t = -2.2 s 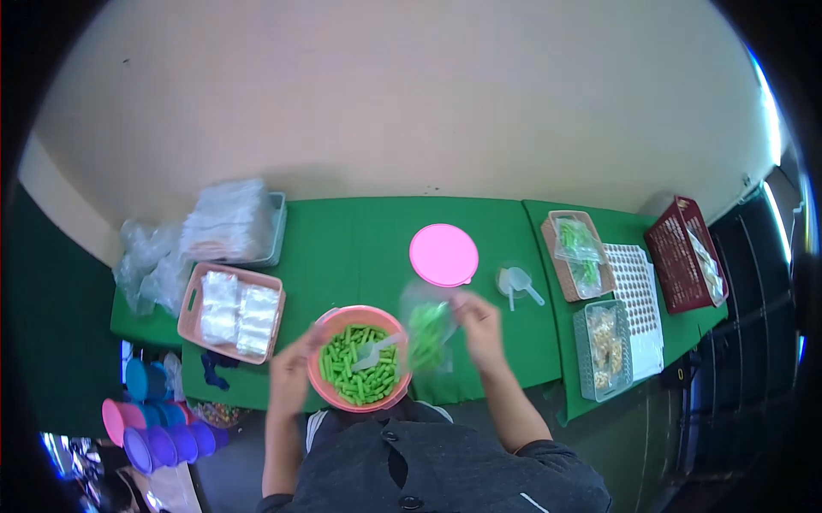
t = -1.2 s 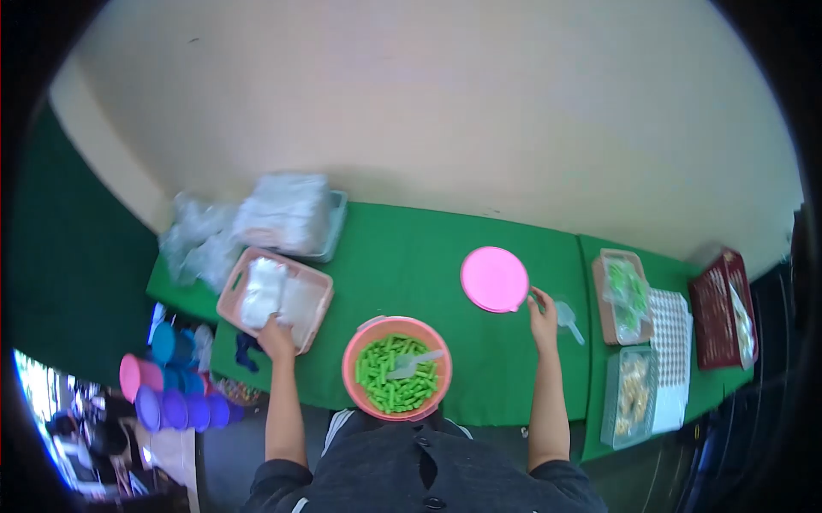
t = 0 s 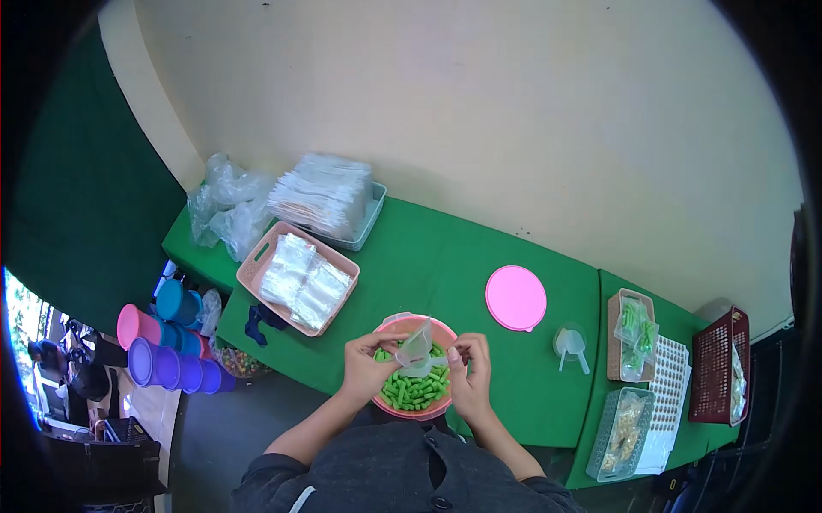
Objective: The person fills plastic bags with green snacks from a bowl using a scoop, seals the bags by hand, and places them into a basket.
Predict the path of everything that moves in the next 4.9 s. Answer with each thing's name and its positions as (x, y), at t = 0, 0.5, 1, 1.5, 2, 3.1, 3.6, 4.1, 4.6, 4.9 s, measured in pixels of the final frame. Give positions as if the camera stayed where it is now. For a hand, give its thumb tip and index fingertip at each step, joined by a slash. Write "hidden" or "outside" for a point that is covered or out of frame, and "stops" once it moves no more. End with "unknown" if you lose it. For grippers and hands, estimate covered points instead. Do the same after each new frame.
clear zip bag: (416, 350) (422, 363) (422, 362) (391, 374) (338, 324) (363, 337) (364, 337) (365, 335) (360, 333) (361, 328)
left hand: (409, 358)/(407, 334) (434, 385)/(443, 344) (428, 364)/(422, 342) (426, 379)/(406, 357) (362, 337)/(336, 296) (374, 342)/(361, 318) (376, 340)/(365, 318) (376, 342)/(366, 318) (372, 341)/(366, 316) (374, 339)/(367, 308)
right hand: (444, 352)/(451, 347) (429, 376)/(436, 373) (462, 356)/(464, 357) (426, 343)/(407, 350) (425, 369)/(426, 352) (432, 383)/(435, 381) (431, 376)/(430, 365) (421, 377)/(422, 366) (415, 379)/(415, 363) (431, 366)/(431, 349)

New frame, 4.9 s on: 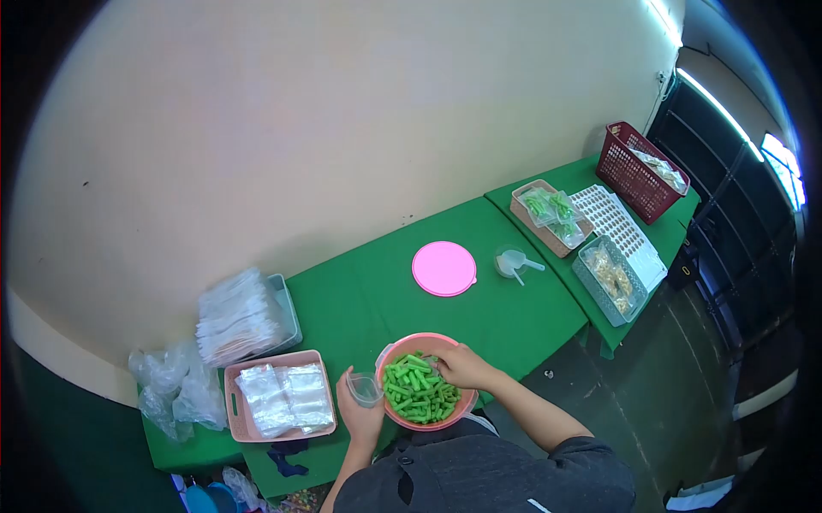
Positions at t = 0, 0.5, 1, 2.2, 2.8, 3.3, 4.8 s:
clear zip bag: (363, 389) (376, 382) (382, 389) (409, 381) (373, 381) (377, 375) (393, 381)
translucent plastic scoop: (432, 363) (449, 361) (442, 372) (432, 365) (456, 352) (425, 374) (463, 349)
left hand: (380, 387)/(353, 370) (394, 390)/(384, 357) (398, 397)/(402, 362) (425, 394)/(405, 361) (388, 381)/(371, 364) (390, 376)/(369, 358) (411, 386)/(374, 358)
right hand: (436, 367)/(424, 356) (469, 358)/(453, 352) (468, 366)/(453, 358) (440, 366)/(434, 353) (465, 338)/(459, 335) (426, 369)/(422, 368) (477, 347)/(477, 333)

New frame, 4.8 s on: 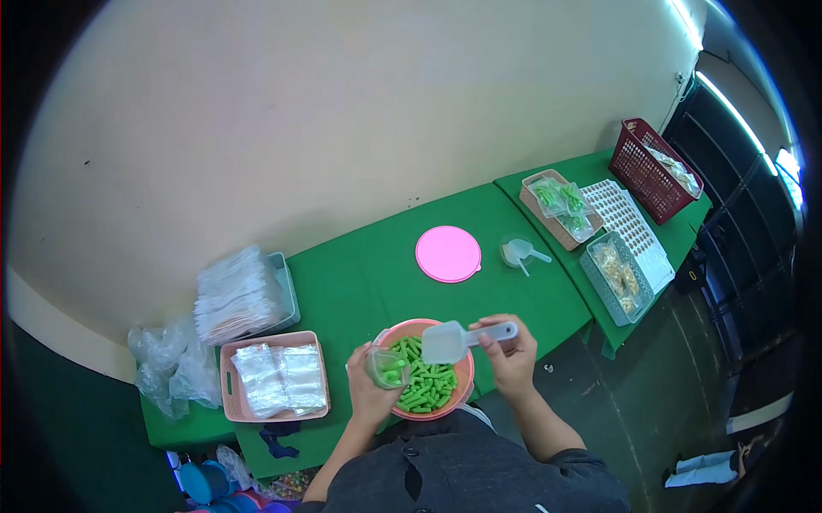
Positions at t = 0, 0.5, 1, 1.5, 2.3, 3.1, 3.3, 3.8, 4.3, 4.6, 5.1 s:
clear zip bag: (387, 368) (375, 387) (403, 387) (425, 392) (420, 401) (414, 371) (409, 372) (428, 375) (409, 364) (558, 292) (531, 310)
translucent plastic scoop: (460, 340) (432, 366) (432, 344) stops
left hand: (405, 375)/(367, 343) (377, 388)/(385, 347) (388, 370)/(391, 368) (391, 376)/(398, 368) (411, 380)/(413, 376) (380, 366)/(380, 346) (400, 378)/(394, 352) (416, 381)/(411, 354) (404, 378)/(388, 352) (391, 372)/(369, 352) (385, 363)/(383, 351)
right hand: (475, 340)/(476, 324) (429, 347)/(430, 327) (405, 368)/(405, 365) (437, 373)/(429, 371) (424, 376)/(420, 366) (428, 358)/(413, 348) (407, 368)/(408, 344) (444, 345)/(431, 347) (449, 376)/(446, 365) (573, 317)/(566, 311) (543, 324)/(537, 321)

